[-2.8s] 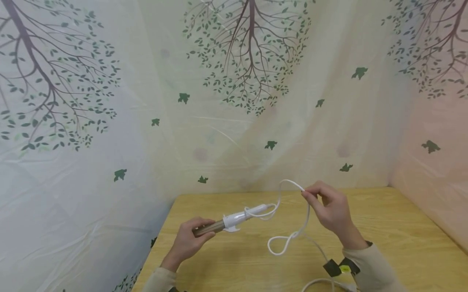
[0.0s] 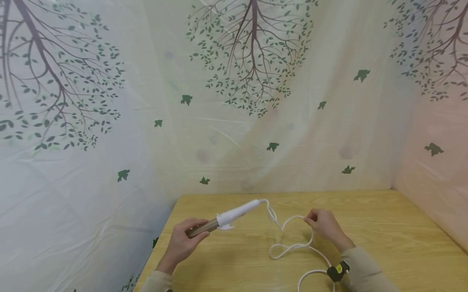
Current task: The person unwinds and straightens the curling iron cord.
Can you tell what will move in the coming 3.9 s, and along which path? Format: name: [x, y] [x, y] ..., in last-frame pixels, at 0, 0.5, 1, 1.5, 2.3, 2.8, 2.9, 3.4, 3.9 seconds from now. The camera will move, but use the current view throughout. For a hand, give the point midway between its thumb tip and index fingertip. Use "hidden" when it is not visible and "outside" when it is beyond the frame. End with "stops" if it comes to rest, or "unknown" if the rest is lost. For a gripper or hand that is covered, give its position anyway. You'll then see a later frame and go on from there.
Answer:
white curling iron with cord: [222, 219] [221, 216] [223, 216] [222, 216] [222, 215] [222, 216] [221, 215] [214, 212] [210, 207]
left hand: [209, 227] [208, 225] [209, 225] [209, 226] [210, 225] [209, 225] [208, 225] [202, 223] [198, 220]
right hand: [307, 221] [304, 225] [298, 233] [288, 251] [288, 257] [289, 250] [291, 247] [318, 224] [341, 219]

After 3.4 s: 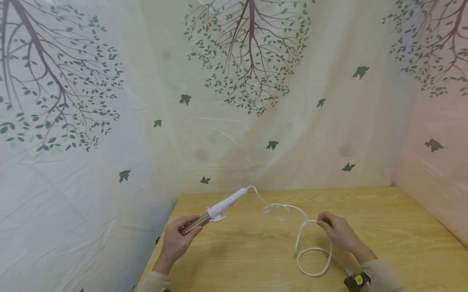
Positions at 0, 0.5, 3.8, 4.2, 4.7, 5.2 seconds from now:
white curling iron with cord: [214, 211] [209, 206] [206, 215] [206, 216] [208, 220] [209, 220]
left hand: [202, 222] [198, 219] [198, 228] [198, 229] [198, 231] [200, 233]
right hand: [318, 222] [341, 217] [419, 257] [398, 247] [395, 246] [395, 244]

